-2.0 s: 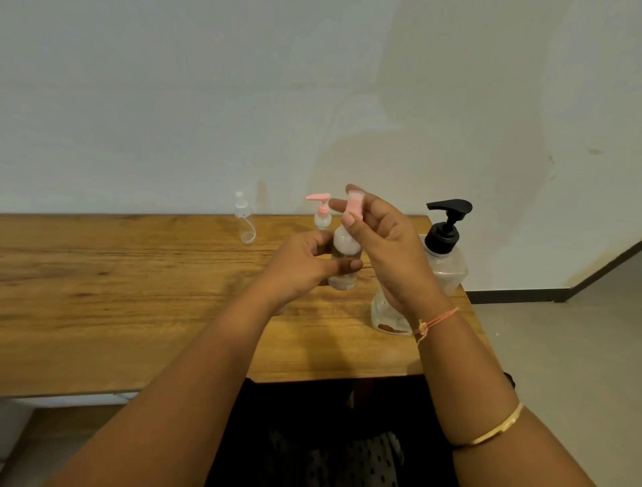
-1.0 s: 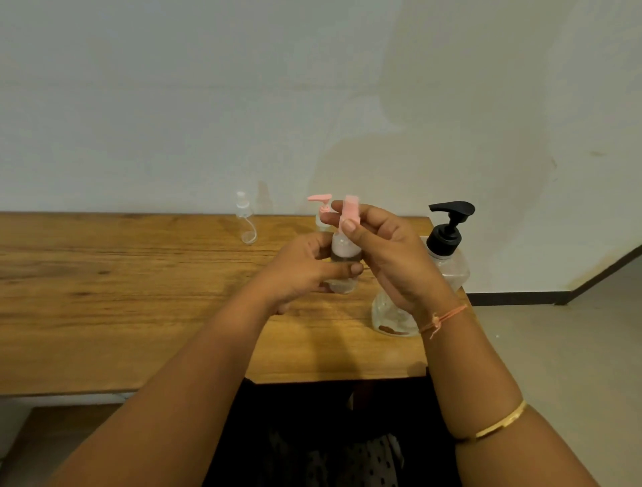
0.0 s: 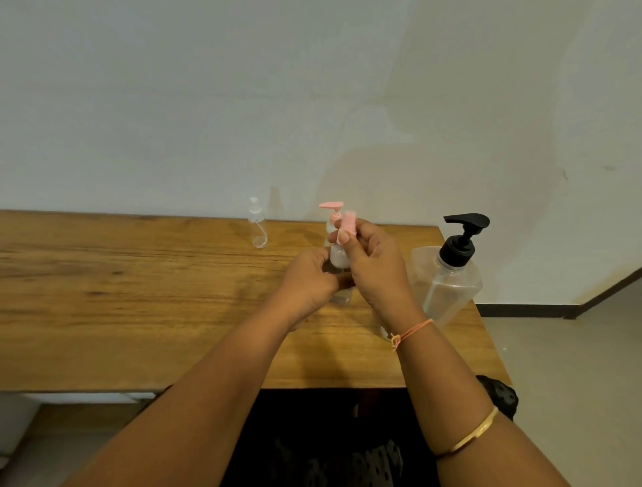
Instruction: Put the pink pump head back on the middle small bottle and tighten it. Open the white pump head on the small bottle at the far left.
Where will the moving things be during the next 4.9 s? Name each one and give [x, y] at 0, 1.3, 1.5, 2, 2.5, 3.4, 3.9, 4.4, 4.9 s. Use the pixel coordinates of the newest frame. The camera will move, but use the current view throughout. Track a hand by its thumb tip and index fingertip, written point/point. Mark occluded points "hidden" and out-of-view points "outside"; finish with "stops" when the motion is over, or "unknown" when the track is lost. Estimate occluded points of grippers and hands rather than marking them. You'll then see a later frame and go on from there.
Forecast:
small clear bottle with pink spray top: [342, 257] [295, 231] stops
small clear bottle: [258, 231] [258, 231] [258, 231] [258, 231] [255, 237] [323, 272] [313, 265] stops
white spray head with tube: [255, 206] [255, 206] [255, 206] [255, 206] [252, 213] [345, 243] [327, 234] [330, 238] [332, 244]
left hand: [361, 276]/[365, 266] [258, 251]/[251, 226] [258, 250]/[251, 225] [266, 231]/[235, 194] [263, 231]/[255, 220] [336, 262]/[323, 256] [333, 263]/[319, 249] [338, 268]/[319, 253] [336, 274]/[320, 256]
right hand: [339, 232]/[331, 226] [291, 220]/[300, 217] [291, 223]/[300, 218] [306, 249]/[305, 243] [308, 248]/[303, 247] [314, 244]/[332, 244] [302, 241]/[321, 212] [309, 242]/[347, 210] [320, 253]/[348, 209]

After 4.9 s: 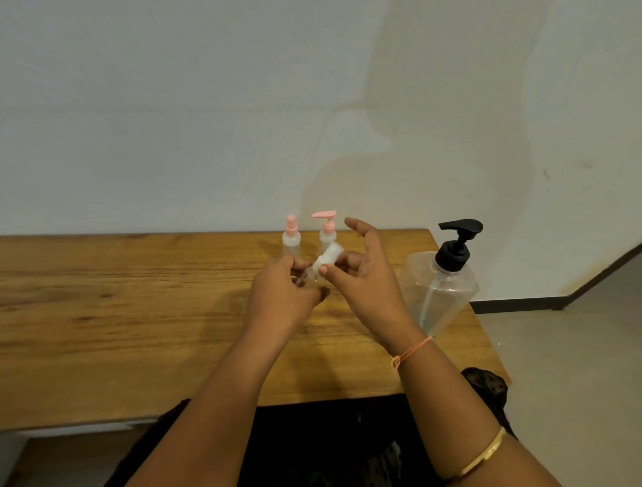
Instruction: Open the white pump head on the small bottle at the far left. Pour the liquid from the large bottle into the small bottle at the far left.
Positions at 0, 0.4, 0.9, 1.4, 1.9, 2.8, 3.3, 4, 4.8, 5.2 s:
small clear bottle: [310, 277] [311, 278] [310, 278] [312, 278] [268, 272] [273, 271] [275, 271] [350, 251] [417, 247] [408, 246]
white spray head with tube: [329, 256] [331, 258] [334, 260] [341, 262] [365, 233] [332, 331] [331, 332] [366, 337] stops
left hand: [334, 285]/[317, 268] [333, 287]/[317, 274] [329, 290]/[314, 272] [324, 291]/[313, 270] [273, 276]/[263, 258] [286, 278]/[271, 261] [289, 281]/[276, 262] [367, 258]/[357, 238] [444, 254]/[416, 224] [435, 249]/[401, 227]
right hand: [317, 266]/[343, 220] [313, 266]/[345, 217] [311, 265]/[344, 225] [316, 262]/[341, 228] [349, 236]/[361, 215] [335, 325]/[337, 325] [320, 329]/[336, 325] [411, 233]/[393, 222] [470, 240]/[464, 210] [466, 240]/[459, 214]

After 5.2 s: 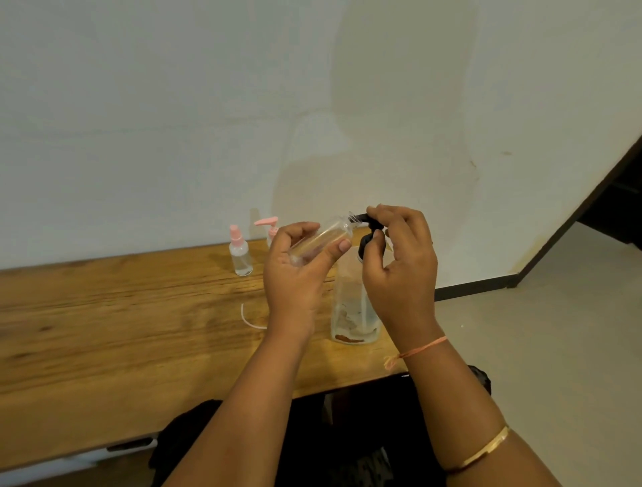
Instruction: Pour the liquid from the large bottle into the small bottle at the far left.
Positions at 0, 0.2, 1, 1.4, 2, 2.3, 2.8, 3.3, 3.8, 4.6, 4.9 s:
left hand: [350, 242]/[321, 225] [351, 239]/[335, 214] [358, 242]/[342, 213] [359, 240]/[340, 211] [361, 243]/[343, 212] [358, 246]/[341, 216] [365, 245]/[341, 214] [369, 245]/[344, 212] [365, 245]/[346, 212] [359, 249]/[340, 217] [367, 247]/[343, 215]
right hand: [379, 231]/[371, 207] [387, 230]/[372, 209] [378, 211]/[372, 216] [378, 201]/[374, 209] [378, 201]/[370, 209] [377, 210]/[369, 217] [379, 208]/[366, 218] [381, 207]/[365, 219] [382, 209]/[361, 216] [380, 207]/[358, 226] [382, 206]/[361, 225]

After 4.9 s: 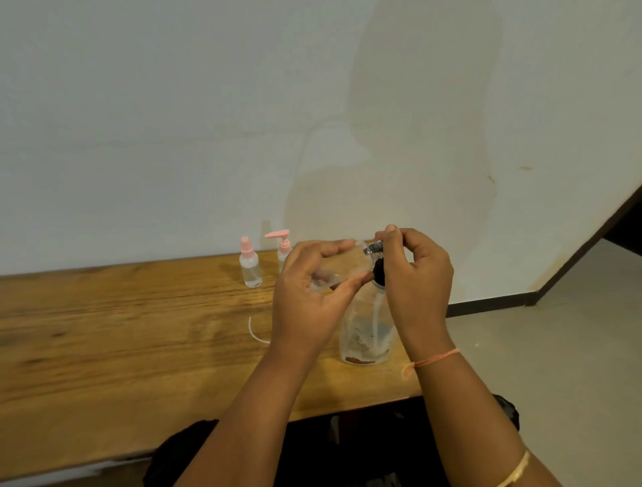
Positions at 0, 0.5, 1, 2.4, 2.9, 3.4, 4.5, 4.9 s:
left hand: [379, 270]/[354, 236] [372, 275]/[354, 242] [372, 275]/[353, 242] [375, 279]/[352, 247] [370, 277]/[354, 251] [365, 280]/[347, 261] [366, 281]/[352, 242] [369, 278]/[355, 239]

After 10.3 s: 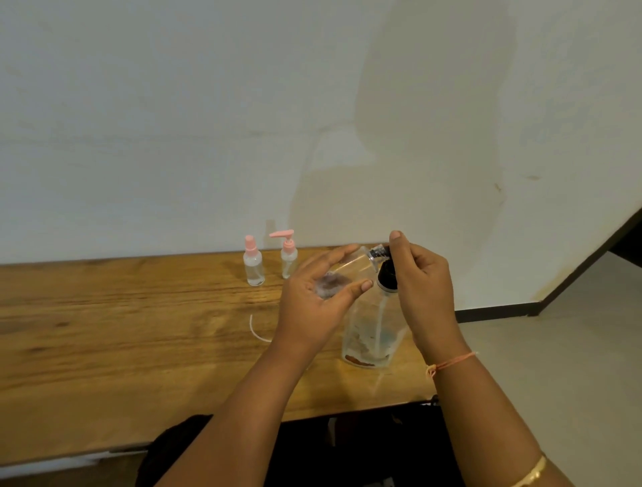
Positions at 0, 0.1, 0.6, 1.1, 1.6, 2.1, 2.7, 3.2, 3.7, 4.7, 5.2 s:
right hand: [394, 230]/[375, 261] [393, 231]/[377, 265] [393, 226]/[364, 241] [398, 226]/[371, 236] [397, 229]/[372, 235] [398, 230]/[372, 234] [397, 229]/[370, 232] [397, 228]/[367, 234] [399, 228]/[368, 241] [393, 225]/[366, 250] [394, 229]/[368, 252]

